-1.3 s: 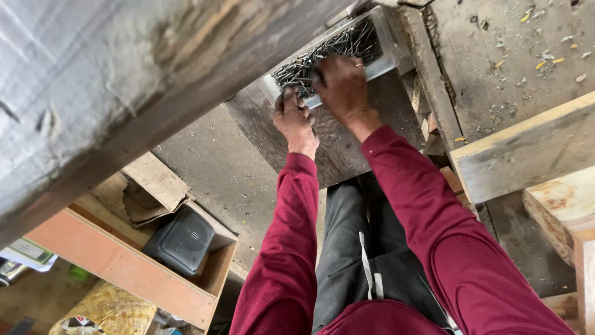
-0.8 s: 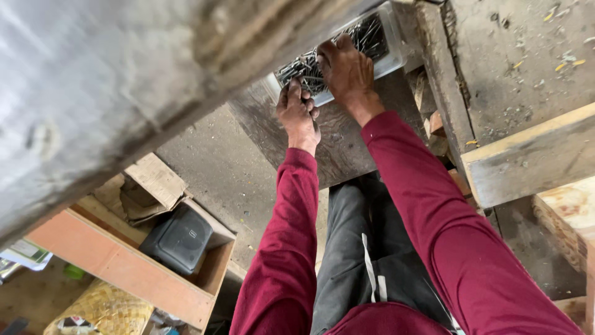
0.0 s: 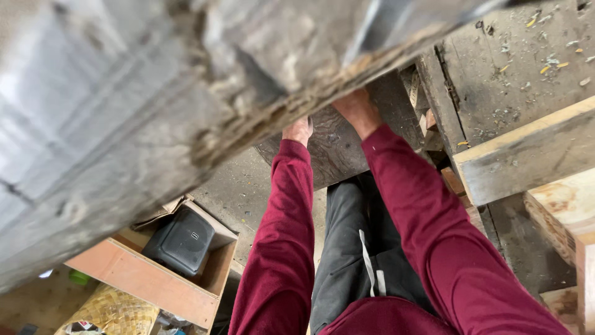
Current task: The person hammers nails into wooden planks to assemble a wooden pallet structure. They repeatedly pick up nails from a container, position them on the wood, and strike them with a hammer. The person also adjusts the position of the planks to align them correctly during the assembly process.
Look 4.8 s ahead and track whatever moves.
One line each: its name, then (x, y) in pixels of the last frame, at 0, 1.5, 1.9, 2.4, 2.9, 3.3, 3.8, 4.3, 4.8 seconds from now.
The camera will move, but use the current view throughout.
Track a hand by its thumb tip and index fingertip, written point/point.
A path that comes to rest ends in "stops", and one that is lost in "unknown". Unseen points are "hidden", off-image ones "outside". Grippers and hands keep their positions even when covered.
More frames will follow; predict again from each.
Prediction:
left hand: (304, 89)/(305, 86) outside outside outside outside outside outside outside outside
right hand: (326, 75)/(328, 74) outside outside outside outside outside outside outside unknown

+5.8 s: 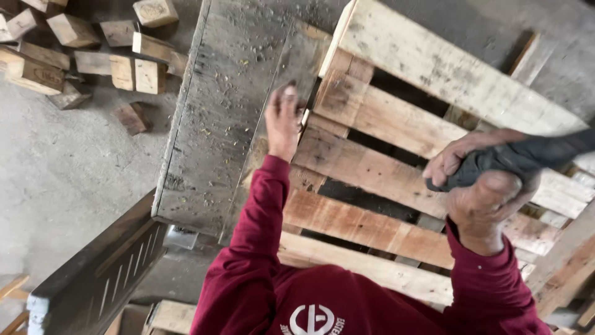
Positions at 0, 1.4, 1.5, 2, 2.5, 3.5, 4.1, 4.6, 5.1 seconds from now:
claw hammer with black grip: (549, 151) (368, 135) (363, 139) (397, 135) (351, 129) (372, 139) (361, 161) (364, 147) (355, 152)
handful of dark nails: hidden (292, 101) (294, 104) (276, 101) (272, 91) (271, 101) (289, 105) (298, 108) (274, 117)
left hand: (293, 88)/(293, 78) (304, 93)/(301, 86) (305, 95)/(302, 88) (274, 92)/(267, 85) (274, 82)/(273, 78) (263, 84)/(261, 86) (299, 98)/(294, 94) (307, 102)/(304, 97) (280, 106)/(280, 105)
right hand: (496, 173)/(458, 145) (363, 184)/(363, 179) (356, 184)/(359, 174) (365, 164)/(361, 156) (353, 166)/(352, 167) (370, 186)/(368, 184) (357, 197)/(359, 196) (354, 187)/(354, 183) (359, 184)/(353, 181)

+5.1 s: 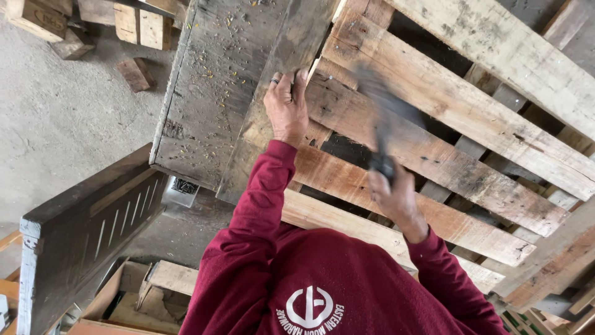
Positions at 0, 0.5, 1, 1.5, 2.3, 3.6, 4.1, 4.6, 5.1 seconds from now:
claw hammer with black grip: (382, 130) (377, 147) (352, 135) (358, 152) (531, 162) (395, 59) (358, 99) (353, 115) (492, 141)
handful of dark nails: (293, 86) (304, 77) (282, 65) (277, 62) (271, 57) (262, 60) (268, 91) (287, 87) (267, 81)
left hand: (301, 73)/(301, 72) (319, 72)/(320, 63) (294, 59)/(297, 57) (298, 75)/(306, 68) (273, 51)/(270, 54) (262, 51)/(266, 60) (280, 78)/(280, 76) (297, 79)/(293, 71) (268, 78)/(264, 68)
right hand: (383, 166)/(375, 162) (375, 182)/(369, 182) (354, 170)/(354, 171) (357, 181)/(355, 186) (465, 180)/(430, 149) (385, 130)/(380, 118) (364, 143)/(364, 143) (359, 160)/(361, 159) (388, 156)/(373, 143)

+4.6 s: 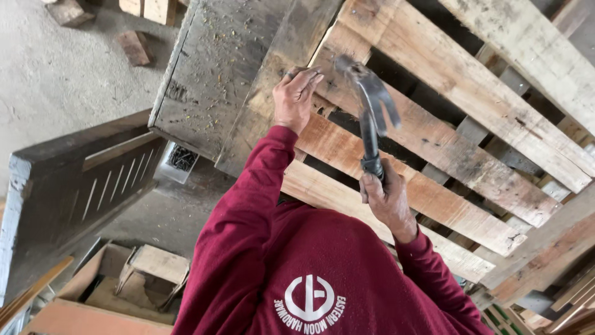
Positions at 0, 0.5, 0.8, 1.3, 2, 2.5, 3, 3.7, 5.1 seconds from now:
claw hammer with black grip: (369, 126) (513, 191) (414, 91) (409, 90) (530, 191) (365, 114) (350, 161) (348, 168) (358, 163)
handful of dark nails: (308, 82) (285, 69) (280, 67) (275, 69) (277, 69) (282, 76) (285, 121) (281, 99) (284, 103)
left hand: (320, 75)/(318, 66) (287, 66)/(285, 55) (284, 62)/(282, 53) (278, 66)/(273, 54) (279, 68)/(270, 51) (275, 58)/(276, 62) (281, 104)/(280, 106) (296, 96)/(295, 93) (297, 99)/(302, 95)
right hand: (366, 172)/(366, 171) (405, 180)/(390, 163) (401, 149)/(398, 139) (404, 155)/(389, 137) (393, 160)/(386, 141) (369, 163)/(371, 160) (349, 198)/(352, 195) (342, 207)/(343, 203) (351, 202)/(346, 201)

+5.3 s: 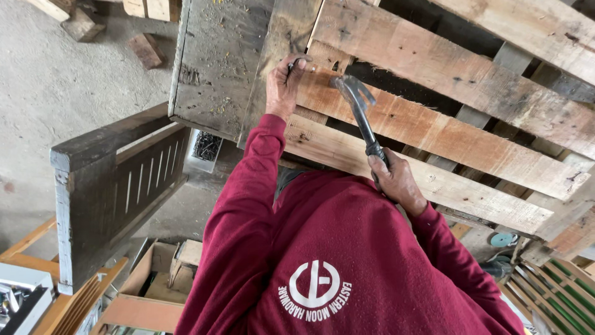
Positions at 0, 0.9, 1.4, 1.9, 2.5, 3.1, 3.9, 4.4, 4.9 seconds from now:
claw hammer with black grip: (363, 126) (363, 107) (342, 108) (334, 112) (358, 100) (357, 111) (349, 73) (436, 66) (488, 60)
handful of dark nails: (291, 68) (267, 54) (267, 55) (262, 61) (276, 70) (273, 66) (275, 69) (237, 71) (228, 72)
left hand: (304, 61)/(307, 59) (268, 46)/(267, 51) (265, 44)/(263, 47) (262, 48)/(262, 54) (264, 51)/(268, 51) (283, 62)/(277, 54) (282, 60)/(277, 53) (233, 57)/(238, 57) (223, 62)/(228, 59)
right hand: (371, 160)/(371, 162) (362, 141)/(364, 141) (367, 136)/(360, 138) (355, 133)/(352, 145) (367, 141)/(369, 143) (362, 152)/(363, 149) (357, 130)/(354, 120) (404, 103)/(386, 97) (356, 119)/(350, 116)

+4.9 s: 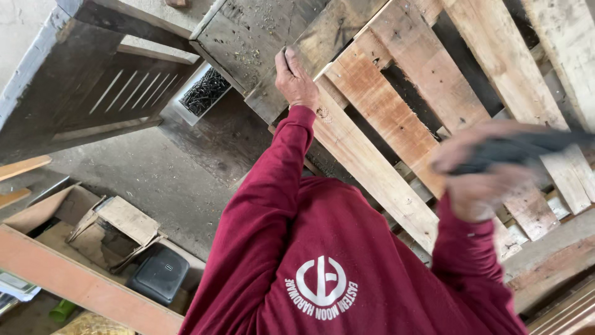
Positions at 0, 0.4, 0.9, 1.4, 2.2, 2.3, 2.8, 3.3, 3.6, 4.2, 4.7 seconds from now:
claw hammer with black grip: (539, 144) (400, 105) (421, 149) outside outside outside outside (539, 151) (445, 154) (356, 157) (449, 157)
handful of dark nails: (287, 61) (291, 65) (359, 69) outside outside outside outside (575, 115) (416, 133) (263, 106) (422, 118)
left hand: (288, 51)/(292, 50) (292, 53)/(300, 59) (365, 49)/(375, 38) outside outside outside outside (593, 99)/(590, 102) (422, 125)/(423, 124) (255, 90)/(267, 88) (425, 101)/(438, 93)
right hand: (398, 151)/(391, 146) (390, 153)/(389, 152) (416, 195)/(413, 193) (593, 223)/(576, 217) outside outside (564, 208)/(551, 203) (496, 184)/(498, 191) (427, 191)/(432, 187) (365, 198)/(372, 195) (421, 196)/(423, 193)

